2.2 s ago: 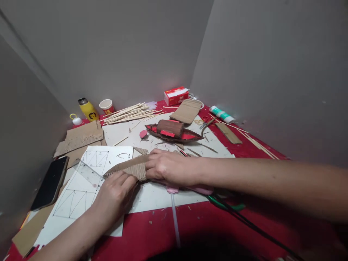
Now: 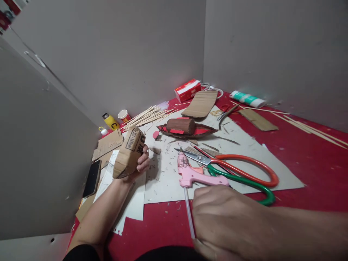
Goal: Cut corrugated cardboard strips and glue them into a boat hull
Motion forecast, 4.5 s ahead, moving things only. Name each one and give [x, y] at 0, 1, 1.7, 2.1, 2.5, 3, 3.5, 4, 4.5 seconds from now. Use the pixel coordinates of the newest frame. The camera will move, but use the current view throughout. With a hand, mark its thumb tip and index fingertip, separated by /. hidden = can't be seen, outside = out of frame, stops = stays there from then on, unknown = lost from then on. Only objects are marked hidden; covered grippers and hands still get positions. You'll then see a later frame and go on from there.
corrugated cardboard boat hull: [129, 153] [151, 155] [154, 164] [154, 179] [158, 181] [165, 184] [165, 185] [162, 191] [154, 180]
left hand: [140, 146]/[143, 150] [137, 141]/[140, 139] [142, 142]/[144, 146] [153, 151]/[156, 152] [154, 151]/[154, 153] [155, 154]/[157, 157] [159, 155]/[165, 158] [161, 154]/[164, 160] [150, 148]/[152, 153]
right hand: [193, 248]/outside [187, 136]/[183, 111] [156, 139]/[152, 135] [151, 147]/[147, 148] [156, 148]/[154, 150] [158, 152]/[157, 154] [160, 150]/[160, 153] [160, 150]/[159, 156] [208, 185]/[202, 176]

